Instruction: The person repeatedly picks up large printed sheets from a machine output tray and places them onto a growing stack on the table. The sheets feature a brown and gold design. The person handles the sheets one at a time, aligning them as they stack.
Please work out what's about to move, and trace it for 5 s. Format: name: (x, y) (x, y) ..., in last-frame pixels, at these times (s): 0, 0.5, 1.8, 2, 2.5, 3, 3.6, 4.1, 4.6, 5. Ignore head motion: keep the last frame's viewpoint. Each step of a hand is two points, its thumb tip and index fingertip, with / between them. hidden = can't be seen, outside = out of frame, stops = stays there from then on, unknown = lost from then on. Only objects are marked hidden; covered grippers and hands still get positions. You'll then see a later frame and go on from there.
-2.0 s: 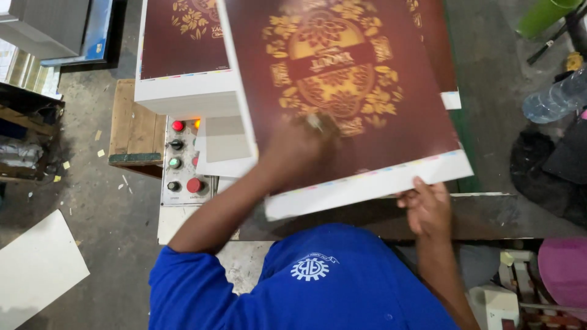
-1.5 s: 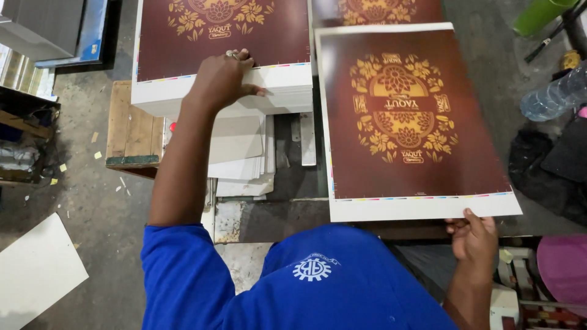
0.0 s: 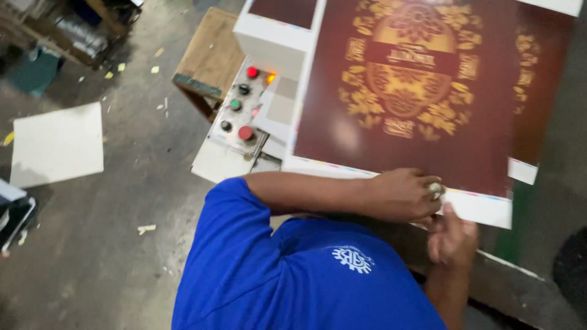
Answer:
brown and gold printed sheet: (410, 69) (486, 130) outside outside outside outside hidden hidden hidden hidden
brown and gold printed sheet: (280, 14) (280, 14) (445, 35) (448, 64) (497, 127) (494, 164) (497, 117) (569, 89) stops
brown and gold printed sheet: hidden hidden outside outside outside outside (486, 9) (460, 62) (488, 128) (496, 160)
left hand: (428, 223)/(431, 202) (368, 81)/(367, 31) (412, 164)/(417, 145) (434, 204)/(440, 185) (383, 76)/(384, 38) (386, 25)/(374, 30) (399, 116)/(403, 105) (434, 209)/(449, 190) (376, 84)/(374, 42) (375, 58)/(368, 47)
right hand: (449, 208)/(440, 211) (498, 266)/(505, 260) (465, 224)/(469, 213) (446, 213)/(442, 199) (501, 261)/(505, 255) (497, 280)/(499, 275) (504, 232)/(508, 226) (451, 213)/(443, 215) (503, 268)/(509, 262) (508, 288)/(512, 282)

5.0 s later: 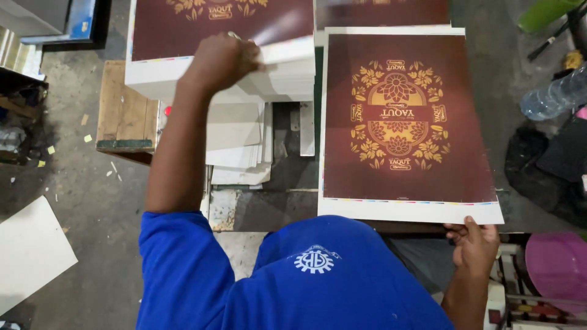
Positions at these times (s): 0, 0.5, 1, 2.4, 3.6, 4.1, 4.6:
brown and gold printed sheet: (399, 117) (391, 93) (403, 52) hidden hidden hidden hidden
brown and gold printed sheet: (220, 20) (230, 37) (258, 56) (404, 107) (392, 82) hidden hidden
brown and gold printed sheet: hidden hidden (147, 39) (244, 26) (242, 63) (347, 89) (369, 69)
brown and gold printed sheet: hidden hidden hidden hidden hidden (219, 35) (237, 29)
left hand: (264, 65)/(255, 57) (270, 85)/(265, 86) (324, 157)/(323, 143) (262, 60)/(251, 56) (289, 141)/(286, 125) (303, 111)/(301, 87) (274, 98)/(256, 73)
right hand: (468, 217)/(469, 211) (462, 178)/(464, 170) (400, 181)/(399, 167) (470, 203)/(471, 195) (372, 152)/(369, 140) (435, 159)/(435, 149) unknown

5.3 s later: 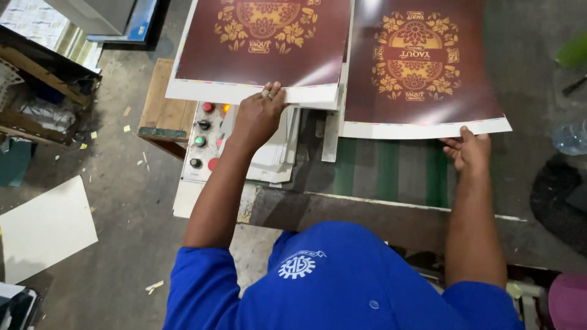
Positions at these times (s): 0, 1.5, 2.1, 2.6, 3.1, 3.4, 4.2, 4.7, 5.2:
brown and gold printed sheet: (417, 60) (396, 13) hidden hidden hidden hidden hidden hidden hidden
brown and gold printed sheet: (266, 26) (396, 110) (394, 6) (394, 6) (394, 6) (394, 6) (394, 6) hidden hidden
brown and gold printed sheet: hidden (236, 59) (243, 54) (309, 91) (382, 106) (420, 113) (376, 7) stops
brown and gold printed sheet: hidden hidden hidden (223, 60) (264, 43) (265, 35) (297, 70) (416, 94) (413, 138)
brown and gold printed sheet: hidden hidden hidden hidden hidden hidden (193, 57) (193, 57) (256, 33)
left hand: (283, 102)/(279, 90) (274, 111)/(280, 95) (298, 104)/(292, 91) (357, 143)/(354, 120) (293, 109)/(295, 89) (289, 123)/(293, 108) (365, 170)/(364, 153) (319, 137)/(307, 102) (289, 117)/(288, 100)
right hand: (463, 128)/(459, 126) (461, 199)/(469, 191) (439, 167)/(442, 162) (428, 161)/(426, 157) unknown

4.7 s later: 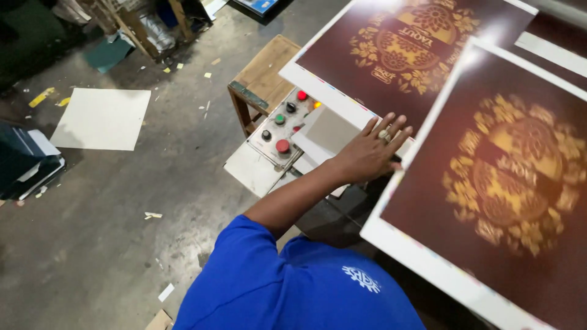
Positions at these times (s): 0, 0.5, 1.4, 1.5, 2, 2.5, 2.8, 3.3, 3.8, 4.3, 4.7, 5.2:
brown and gold printed sheet: (514, 174) (497, 213) (550, 165) (550, 165) (550, 165) (550, 165) (550, 165) hidden hidden hidden hidden hidden
brown and gold printed sheet: (413, 44) (401, 49) (434, 52) (443, 82) (493, 146) (550, 203) outside (540, 51) stops
brown and gold printed sheet: hidden hidden (325, 46) (325, 46) (325, 46) (428, 51) (438, 46) (435, 40) (441, 122) (530, 195) (512, 218) (517, 175)
brown and gold printed sheet: hidden hidden hidden hidden hidden hidden hidden hidden (348, 46) (406, 40) (423, 37) (419, 30)
left hand: (399, 166)/(407, 129) (381, 135)/(390, 120) (416, 175)/(424, 159) (436, 216)/(445, 199) (390, 162)/(400, 140) (375, 126)/(390, 115) (377, 138)/(390, 122) (386, 140)/(401, 124) (423, 243)/(433, 219) (382, 145)/(393, 127) (387, 127)/(395, 120) (384, 113)/(391, 104)
right hand: (515, 301)/(521, 294) outside (475, 281)/(479, 270) (460, 264)/(462, 249) (524, 320)/(530, 307) outside outside (496, 305)/(499, 300) (477, 249)/(474, 230) outside/(528, 328) outside (521, 294)/(523, 289)

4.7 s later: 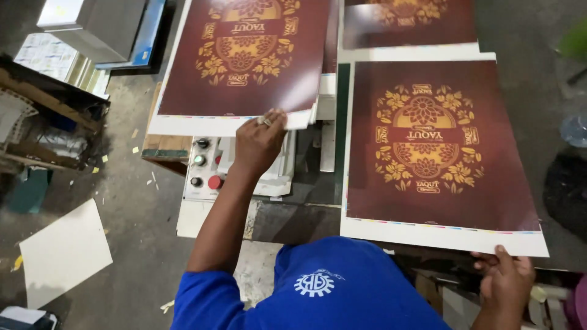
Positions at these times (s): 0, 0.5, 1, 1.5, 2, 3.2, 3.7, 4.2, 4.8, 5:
brown and gold printed sheet: (427, 142) (410, 102) outside outside outside outside hidden hidden hidden hidden
brown and gold printed sheet: (249, 33) (239, 30) (280, 91) (360, 115) (416, 131) (411, 21) stops
brown and gold printed sheet: hidden hidden (167, 75) (167, 75) (232, 49) (301, 80) (401, 99) (434, 131) (411, 105) (378, 103)
brown and gold printed sheet: hidden hidden hidden hidden hidden (182, 62) (182, 62) (242, 39) (240, 43) (227, 51)
left hand: (279, 124)/(282, 115) (266, 116)/(267, 105) (370, 193)/(371, 177) (315, 166)/(303, 132) (282, 123)/(286, 111) (371, 189)/(370, 172) (296, 159)/(287, 132) (266, 123)/(264, 118) (266, 125)/(267, 120) (271, 130)/(269, 112)
right hand: (498, 246)/(502, 241) (479, 190)/(480, 184) (391, 195)/(385, 177) unknown

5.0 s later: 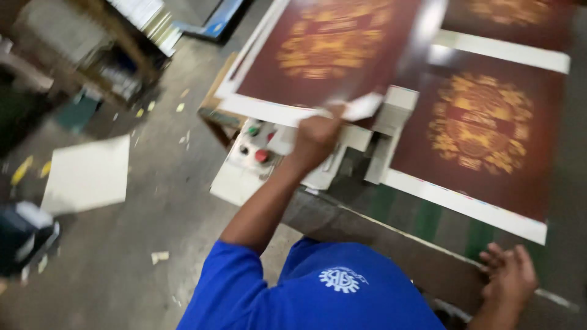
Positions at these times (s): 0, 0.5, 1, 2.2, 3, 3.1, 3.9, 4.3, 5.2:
brown and gold printed sheet: (335, 35) (396, 85) (492, 153) (516, 35) (516, 35) (516, 35) (516, 35) (516, 35) hidden
brown and gold printed sheet: hidden (269, 60) (337, 38) (381, 73) (490, 159) (488, 170) (485, 135) (520, 108) (520, 108)
brown and gold printed sheet: hidden hidden hidden (265, 42) (326, 34) (330, 35) (330, 22) (390, 73) (489, 170)
brown and gold printed sheet: hidden hidden hidden hidden hidden hidden (365, 84) (365, 84) (334, 29)
left hand: (341, 123)/(346, 105) (413, 209)/(417, 188) (337, 138)/(345, 116) (404, 210)/(411, 188) (334, 133)/(339, 115) (336, 123)/(340, 112) (323, 98)/(329, 87) (413, 197)/(423, 179) (335, 114)/(338, 103)
right hand: (513, 250)/(521, 244) (464, 216)/(458, 211) (534, 306)/(544, 297) (433, 231)/(430, 218) (530, 305)/(537, 297) (529, 311)/(539, 303) (518, 251)/(522, 243) (433, 221)/(427, 207) (532, 312)/(545, 305)

